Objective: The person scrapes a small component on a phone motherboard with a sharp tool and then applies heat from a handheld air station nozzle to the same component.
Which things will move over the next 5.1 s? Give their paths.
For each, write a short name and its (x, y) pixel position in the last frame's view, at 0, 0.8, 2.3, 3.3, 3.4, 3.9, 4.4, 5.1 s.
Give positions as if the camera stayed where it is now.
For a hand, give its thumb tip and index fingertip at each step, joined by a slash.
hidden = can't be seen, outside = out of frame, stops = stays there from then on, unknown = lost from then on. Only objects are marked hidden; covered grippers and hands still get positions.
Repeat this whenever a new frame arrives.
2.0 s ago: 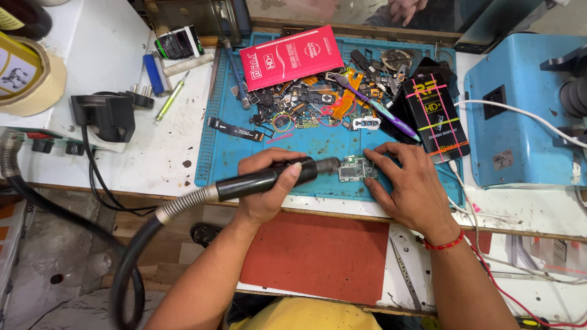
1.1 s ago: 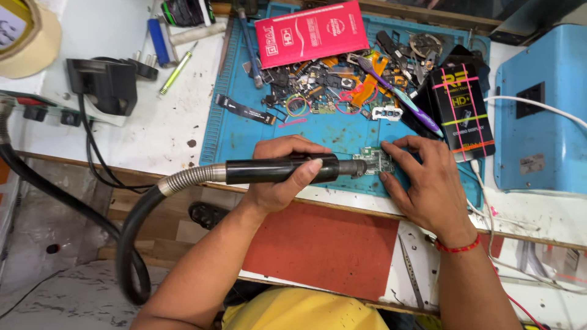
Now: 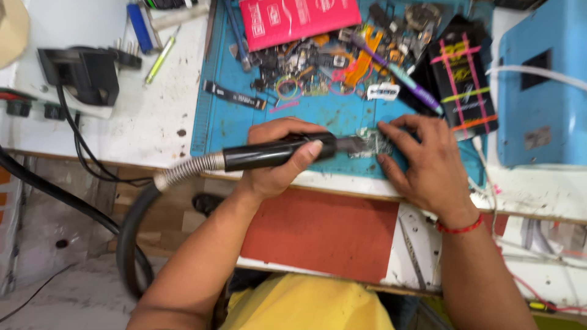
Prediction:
black hot air gun handpiece with hose: (278, 152) (277, 156) (274, 155) (265, 152) (260, 144) (255, 145) (251, 142) (269, 152)
left hand: (316, 142)/(316, 129) (319, 151)/(317, 135) (310, 141)/(312, 131) (297, 142)/(300, 132) (293, 138)/(296, 127) (285, 138)/(294, 132) (289, 134)/(297, 126) (304, 139)/(306, 132)
right hand: (382, 155)/(383, 122) (381, 156)/(382, 123) (380, 151)/(380, 118) (372, 155)/(373, 122) (371, 155)/(373, 123) (368, 143)/(369, 112) (371, 152)/(374, 120) (378, 159)/(377, 125)

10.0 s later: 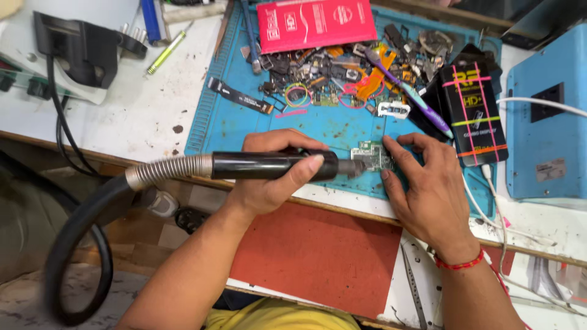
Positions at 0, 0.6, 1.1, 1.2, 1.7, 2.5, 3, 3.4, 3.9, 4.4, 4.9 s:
black hot air gun handpiece with hose: (273, 166) (272, 165) (271, 164) (273, 170) (284, 135) (283, 140) (281, 142) (284, 149) (280, 147) (277, 137) (283, 145)
left hand: (316, 156)/(318, 145) (317, 162)/(316, 146) (315, 163)/(319, 148) (313, 168)/(318, 155) (324, 138)/(330, 136) (326, 137)/(327, 141) (323, 138)/(325, 141) (326, 146)/(328, 145) (320, 147)/(324, 144) (314, 133)/(320, 137) (323, 141)/(324, 142)

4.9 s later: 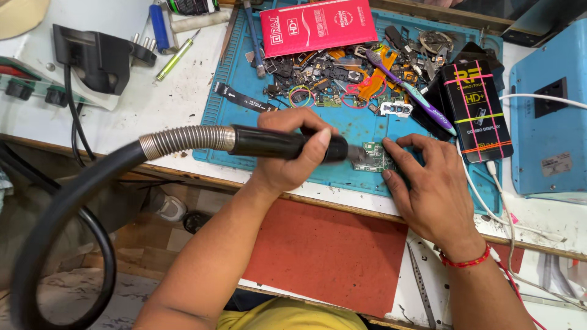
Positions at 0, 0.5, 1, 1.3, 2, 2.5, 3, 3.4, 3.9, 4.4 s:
black hot air gun handpiece with hose: (288, 146) (285, 141) (292, 142) (287, 139) (286, 147) (289, 143) (286, 143) (294, 151) (292, 155) (298, 153)
left hand: (328, 141)/(328, 142) (325, 132)/(328, 136) (330, 141)/(332, 141) (329, 135)/(332, 137) (328, 138)/(330, 138) (332, 139)/(335, 137) (329, 137)/(333, 135) (334, 148)/(340, 139) stops

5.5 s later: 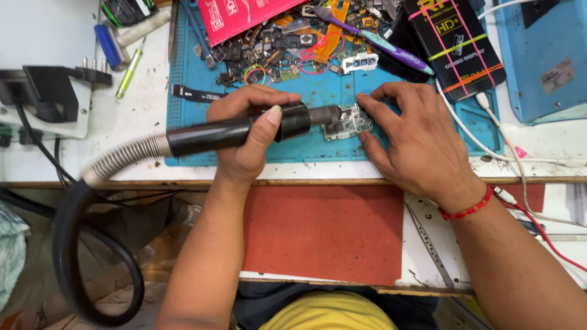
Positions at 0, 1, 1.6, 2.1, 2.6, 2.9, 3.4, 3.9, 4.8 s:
black hot air gun handpiece with hose: (238, 131) (240, 127) (239, 132) (244, 131) (243, 125) (241, 137) (232, 135) (227, 135) (227, 131)
left hand: (278, 117)/(289, 107) (271, 105)/(283, 102) (275, 108)/(286, 103) (279, 114)/(285, 104) (283, 112)/(291, 100) (280, 123)/(289, 115) (269, 117)/(278, 109) (264, 115)/(274, 108) (264, 111)/(273, 106)

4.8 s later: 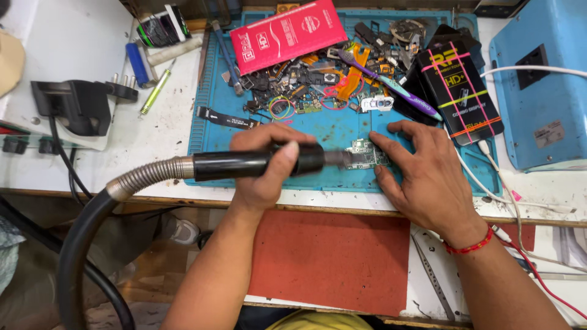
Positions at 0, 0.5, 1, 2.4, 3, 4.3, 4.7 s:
black hot air gun handpiece with hose: (258, 162) (264, 171) (263, 167) (255, 164) (268, 171) (261, 158) (268, 162)
left hand: (296, 147)/(302, 142) (300, 149)/(305, 142) (300, 157)/(306, 147) (303, 154)/(307, 146) (309, 165)/(315, 152) (304, 155)/(310, 148) (305, 156)/(312, 147)

